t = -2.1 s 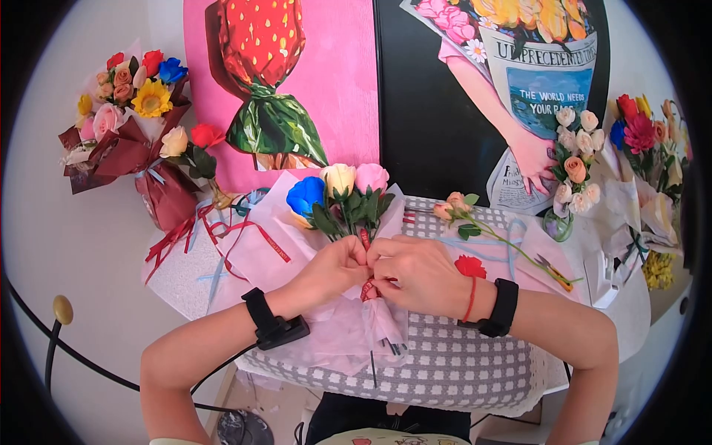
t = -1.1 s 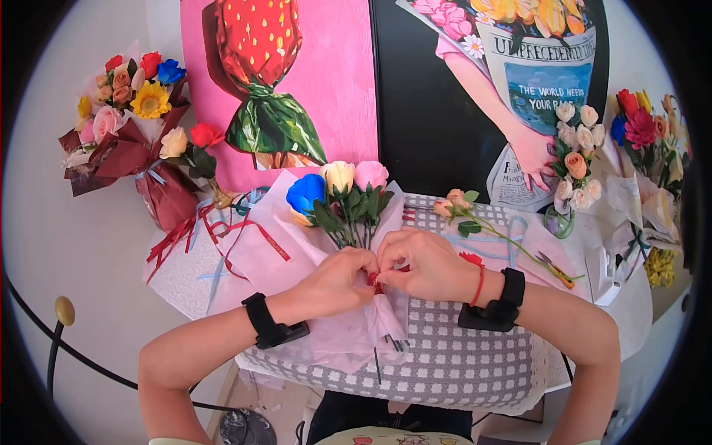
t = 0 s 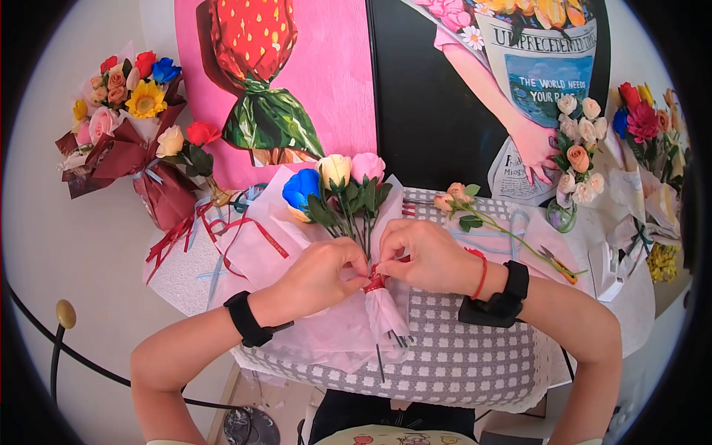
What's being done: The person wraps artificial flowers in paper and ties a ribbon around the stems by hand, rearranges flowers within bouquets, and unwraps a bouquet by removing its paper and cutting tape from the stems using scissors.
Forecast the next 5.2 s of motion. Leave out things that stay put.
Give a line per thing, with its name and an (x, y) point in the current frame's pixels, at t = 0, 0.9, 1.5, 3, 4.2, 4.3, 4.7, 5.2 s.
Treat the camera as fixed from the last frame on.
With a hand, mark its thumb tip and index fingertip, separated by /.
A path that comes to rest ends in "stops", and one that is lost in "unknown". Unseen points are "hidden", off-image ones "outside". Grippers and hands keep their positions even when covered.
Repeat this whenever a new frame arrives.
left hand: (359, 283)/(358, 273) (320, 304)/(323, 298) (339, 314)/(332, 301) (336, 298)/(339, 291) (348, 270)/(352, 248) (352, 272)/(344, 239) (349, 289)/(349, 288) (372, 276)/(374, 274)

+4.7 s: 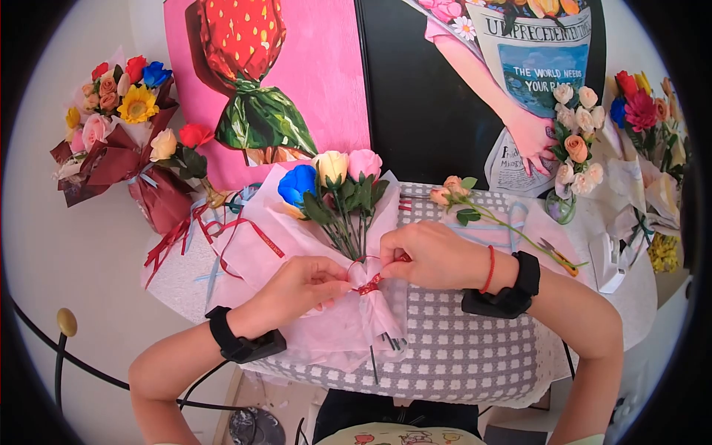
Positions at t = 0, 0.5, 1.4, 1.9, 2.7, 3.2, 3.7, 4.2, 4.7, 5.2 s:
left hand: (345, 288)/(345, 287) (368, 274)/(370, 271) (369, 271)/(373, 282) (363, 264)/(370, 280) (369, 278)/(366, 274) (369, 270)/(365, 271) (368, 273)/(367, 267) (351, 274)/(352, 264) (331, 315)/(327, 305) (330, 310)/(334, 300)
right hand: (392, 272)/(396, 269) (387, 272)/(388, 268) (380, 255)/(383, 249) (387, 269)/(389, 267) (384, 283)/(386, 281) (384, 247)/(390, 247) (374, 279)/(375, 271) (372, 271)/(374, 271) (374, 277)/(377, 277) (397, 251)/(399, 254)

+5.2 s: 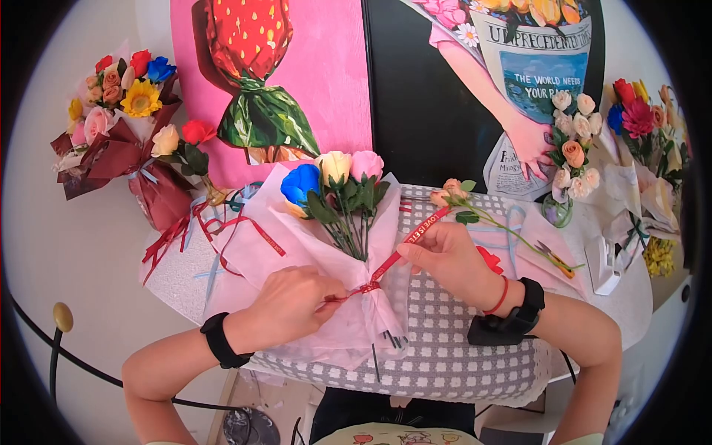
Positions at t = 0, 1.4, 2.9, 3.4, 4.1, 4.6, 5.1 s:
left hand: (332, 308)/(336, 298) (358, 292)/(358, 293) (348, 271)/(355, 274) (356, 278)/(363, 276) (354, 274)/(361, 277) (352, 274)/(356, 277) (350, 269)/(345, 273)
right hand: (399, 249)/(401, 253) (375, 263)/(376, 269) (379, 286)/(370, 285) (363, 282)/(361, 281) (365, 279)/(366, 270) (362, 272)/(356, 276) (366, 271)/(364, 271)

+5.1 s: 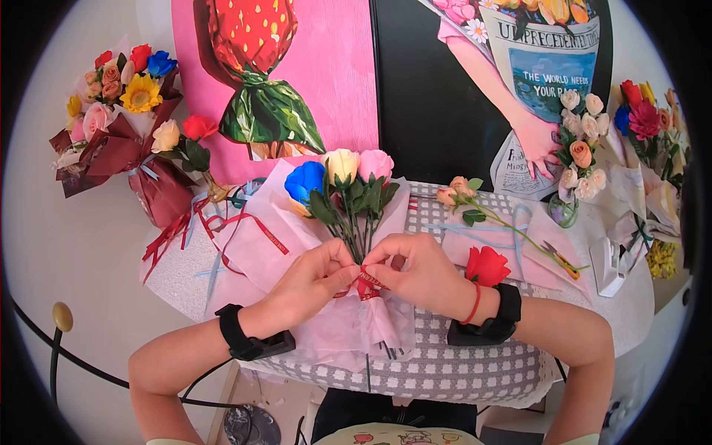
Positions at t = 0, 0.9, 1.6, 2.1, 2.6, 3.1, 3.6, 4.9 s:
left hand: (356, 269)/(351, 273) (356, 273)/(348, 270) (360, 290)/(359, 280) (357, 290)/(365, 280) (359, 290)/(369, 285) (356, 289)/(363, 283) (358, 289)/(358, 289) (357, 288)/(353, 280)
right hand: (373, 272)/(371, 271) (378, 279)/(380, 275) (377, 283)/(378, 274) (372, 278)/(369, 273) (373, 282)/(370, 281) (370, 282)/(371, 286) (370, 288)/(371, 287) (369, 280)/(370, 280)

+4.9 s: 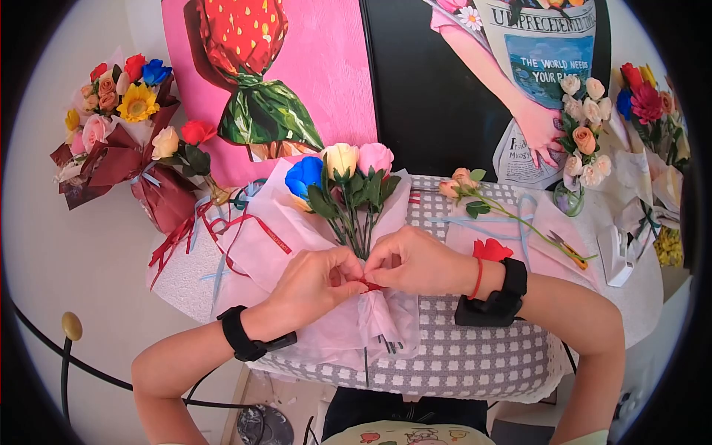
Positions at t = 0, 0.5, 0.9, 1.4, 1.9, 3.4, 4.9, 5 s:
left hand: (359, 286)/(354, 278) (356, 286)/(358, 292) (350, 290)/(352, 294) (341, 292)/(342, 297) (355, 299)/(350, 290) (362, 288)/(361, 282) (362, 293)/(357, 292) (359, 289)/(357, 289)
right hand: (371, 278)/(372, 278) (376, 274)/(377, 275) (380, 269)/(380, 272) (387, 272)/(391, 271) (378, 269)/(383, 270) (390, 278)/(396, 277) (384, 263)/(389, 267) (389, 264)/(393, 268)

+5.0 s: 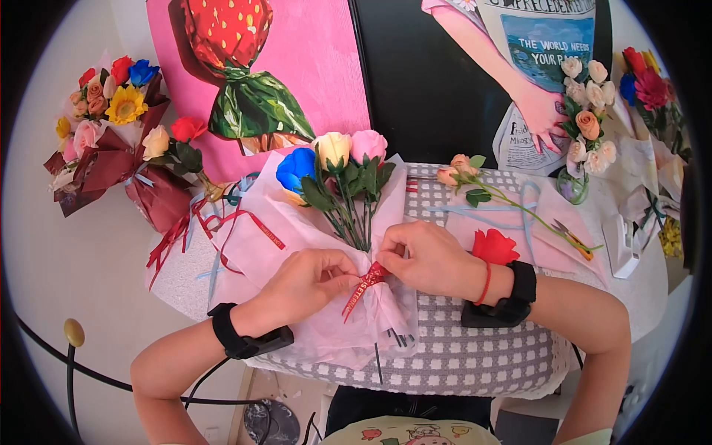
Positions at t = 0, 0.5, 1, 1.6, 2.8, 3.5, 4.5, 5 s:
left hand: (354, 285)/(352, 285) (350, 290)/(347, 291) (350, 292)/(345, 294) (372, 284)/(364, 273) (371, 282)/(366, 280) (364, 279)/(370, 277) (370, 282)/(364, 278) (369, 283)/(365, 278)
right hand: (384, 258)/(389, 262) (393, 260)/(397, 261) (393, 253)/(398, 256) (386, 264)/(388, 265) (392, 271)/(400, 274) (378, 303)/(374, 297) (387, 264)/(391, 263) (387, 274)/(393, 272)

